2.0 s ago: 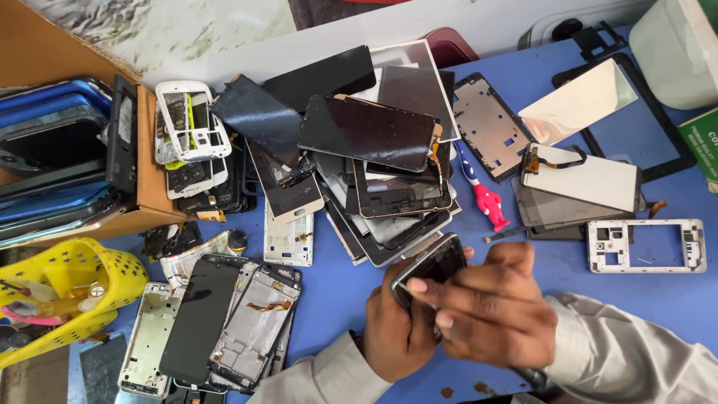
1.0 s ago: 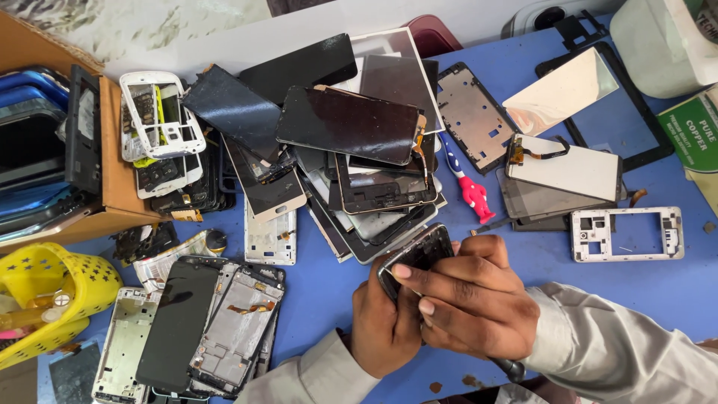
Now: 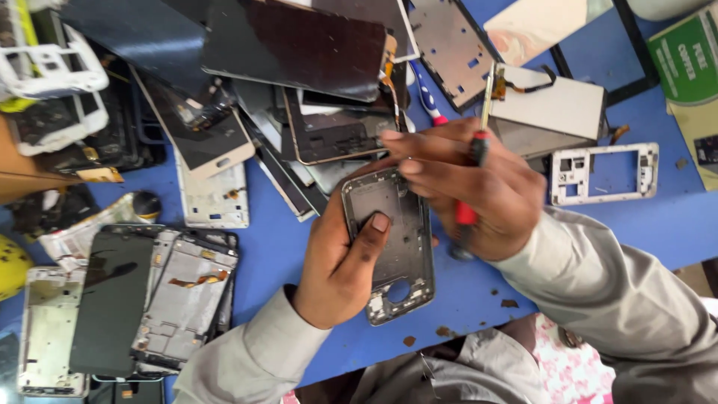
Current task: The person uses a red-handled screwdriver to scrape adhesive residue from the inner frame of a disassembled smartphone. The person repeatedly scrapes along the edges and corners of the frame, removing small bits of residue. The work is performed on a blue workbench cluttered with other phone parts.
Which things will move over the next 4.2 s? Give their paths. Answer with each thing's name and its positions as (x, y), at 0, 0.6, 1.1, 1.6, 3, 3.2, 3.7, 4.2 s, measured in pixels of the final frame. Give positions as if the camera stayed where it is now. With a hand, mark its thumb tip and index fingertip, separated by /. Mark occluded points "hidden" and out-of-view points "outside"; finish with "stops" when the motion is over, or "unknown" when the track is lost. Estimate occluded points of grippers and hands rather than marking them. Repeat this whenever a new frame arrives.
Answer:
dark gray phone back housing: (390, 245) (374, 224) (357, 218) (368, 221) (376, 226) (368, 222) stops
red and black screwdriver: (471, 191) (446, 216) (417, 262) (426, 272) (452, 256) (469, 247) (441, 224) (446, 234)
left hand: (384, 210)/(394, 165) (372, 215)/(369, 144) (362, 204)/(349, 150) (374, 216)/(364, 171) (361, 213)/(355, 169) (357, 207)/(347, 157) (352, 206)/(347, 164) (344, 199)/(360, 174)
right hand: (409, 182)/(414, 161) (395, 201)/(411, 168) (378, 245)/(371, 228) (381, 259)/(382, 234) (402, 247)/(411, 212) (457, 287)/(419, 191) (395, 230)/(409, 183) (395, 227)/(394, 184)

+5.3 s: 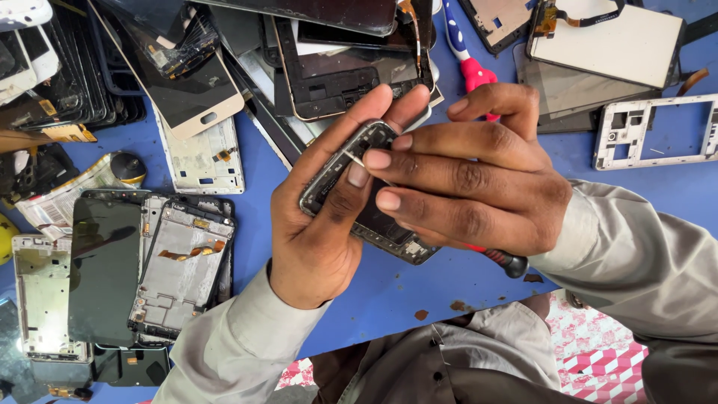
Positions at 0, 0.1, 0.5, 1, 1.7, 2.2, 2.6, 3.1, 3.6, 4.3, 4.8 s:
dark gray phone back housing: (376, 196) (373, 196) (371, 197) (369, 198) (377, 195) (379, 196) (379, 193) (388, 203) (378, 200) (377, 199) (393, 196)
red and black screwdriver: (477, 248) (480, 250) (485, 257) (492, 261) (475, 236) (477, 235) (488, 220) (535, 180) (496, 240) (487, 253) (483, 189)
left hand: (361, 167)/(380, 105) (358, 166)/(380, 105) (357, 169)/(379, 108) (357, 167)/(379, 109) (358, 166)/(370, 118) (357, 164)/(372, 115) (360, 164)/(359, 94) (355, 169)/(378, 105) (359, 167)/(381, 118) (363, 168)/(381, 119) (380, 182)/(385, 125)
right hand: (393, 217)/(388, 198) (397, 222)/(389, 202) (393, 226)/(388, 207) (397, 233)/(389, 209) (398, 182)/(394, 168) (406, 177)/(405, 162) (431, 165)/(434, 143) (477, 190)/(481, 105) (418, 248)/(419, 187) (402, 210)/(402, 187) (418, 134)/(432, 113)

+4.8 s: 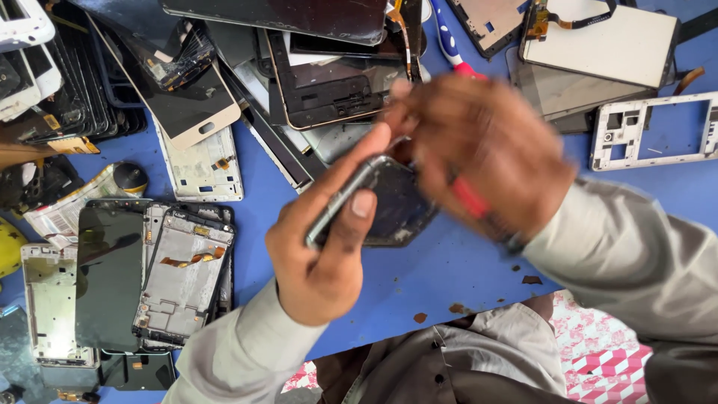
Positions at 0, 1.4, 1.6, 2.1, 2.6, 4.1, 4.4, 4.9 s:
dark gray phone back housing: (379, 204) (354, 198) (353, 196) (357, 202) (362, 199) (355, 199) (361, 201) (363, 202)
red and black screwdriver: (464, 195) (442, 240) (439, 240) (452, 248) (454, 231) (468, 229) (470, 227) (480, 214)
left hand: (365, 192)/(370, 136) (344, 169)/(351, 146) (347, 171)/(350, 151) (349, 172)/(348, 165) (347, 166)/(350, 158) (341, 168)/(340, 158) (346, 172)/(343, 159) (350, 176)/(339, 158)
right hand: (402, 144)/(412, 124) (380, 205)/(376, 182) (380, 201)/(378, 181) (385, 208)/(389, 182) (404, 176)/(389, 161) (408, 172)/(398, 169) (419, 163)/(398, 163) (409, 166)/(393, 160)

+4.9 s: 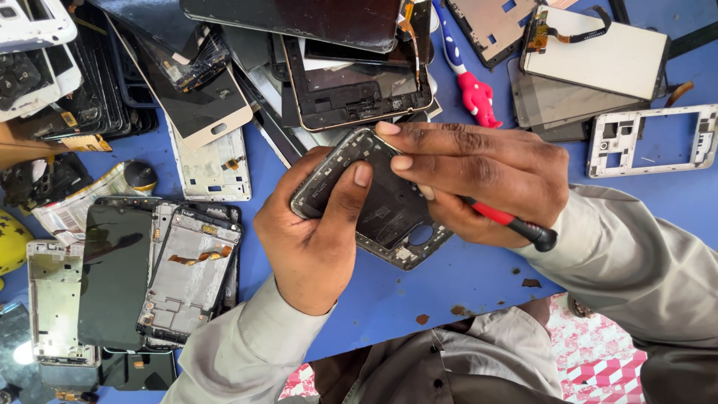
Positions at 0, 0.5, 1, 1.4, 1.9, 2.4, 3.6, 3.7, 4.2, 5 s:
red and black screwdriver: (487, 210) (486, 201) (497, 191) (504, 169) (469, 201) (470, 210) (512, 165) (513, 159) (522, 138) (475, 203)
left hand: (362, 172)/(351, 156) (365, 170)/(358, 160) (370, 170)/(360, 157) (361, 165)/(358, 151) (350, 159)/(349, 148) (355, 166)/(350, 143) (366, 171)/(368, 155) (366, 168)/(367, 155) (366, 172)/(371, 155) (346, 165)/(351, 147)
right hand: (419, 164)/(407, 156) (414, 170)/(403, 153) (415, 164)/(406, 148) (426, 156)/(412, 143) (405, 173)/(425, 153) (401, 172)/(414, 151) (439, 156)/(440, 140) (442, 151)/(441, 138) (450, 139)/(451, 134) (409, 167)/(424, 151)

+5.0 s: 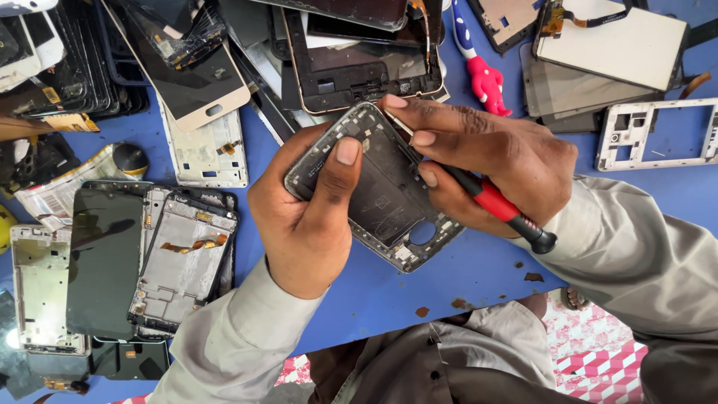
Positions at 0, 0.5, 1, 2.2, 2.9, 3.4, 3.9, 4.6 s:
dark gray phone back housing: (377, 186) (377, 187) (384, 187) (400, 199) (376, 182) (375, 182) (380, 190) (382, 187)
red and black screwdriver: (485, 193) (485, 193) (492, 197) (511, 173) (488, 182) (485, 184) (523, 157) (521, 133)
left hand: (348, 150)/(353, 133) (355, 151)/(359, 133) (367, 161)/(368, 139) (379, 159)/(385, 142) (357, 144)/(357, 128) (355, 145)/(356, 129) (364, 157)/(360, 142) (365, 153)/(360, 144)
right hand: (415, 154)/(433, 137) (415, 160)/(425, 137) (410, 162)/(415, 129) (433, 170)/(416, 128) (413, 147)/(429, 120) (411, 153)/(424, 129) (429, 141)/(437, 132) (443, 135)/(436, 128)

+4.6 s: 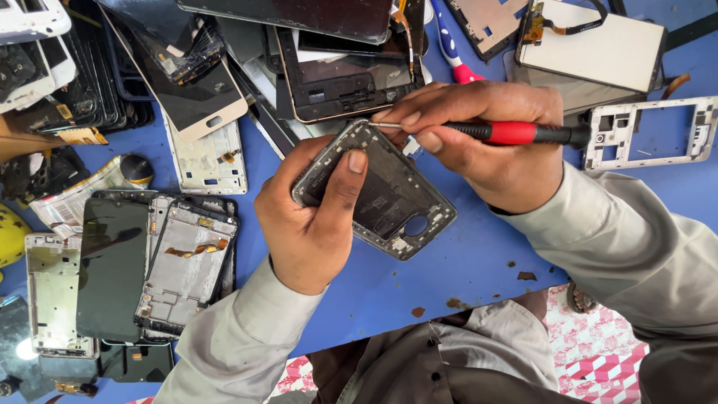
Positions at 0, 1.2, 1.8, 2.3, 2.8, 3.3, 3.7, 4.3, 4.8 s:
dark gray phone back housing: (375, 189) (372, 189) (378, 192) (386, 192) (392, 199) (394, 205) (396, 215) (399, 233) (387, 215)
red and black screwdriver: (500, 132) (473, 188) (475, 198) (492, 171) (496, 159) (516, 140) (516, 139) (469, 184) (505, 177)
left hand: (357, 156)/(353, 148) (350, 151)/(352, 143) (361, 160)/(362, 153) (364, 162)/(364, 152) (370, 165)/(372, 156) (377, 169)/(375, 164) (388, 175)/(385, 167) (399, 195)/(399, 186) (388, 170)/(379, 168)
right hand: (428, 137)/(422, 130) (401, 162)/(425, 137) (399, 170)/(418, 143) (406, 158)/(427, 137) (416, 151)/(430, 135) (434, 150)/(436, 135) (432, 161)/(436, 143) (396, 222)/(397, 187) (411, 175)/(426, 158)

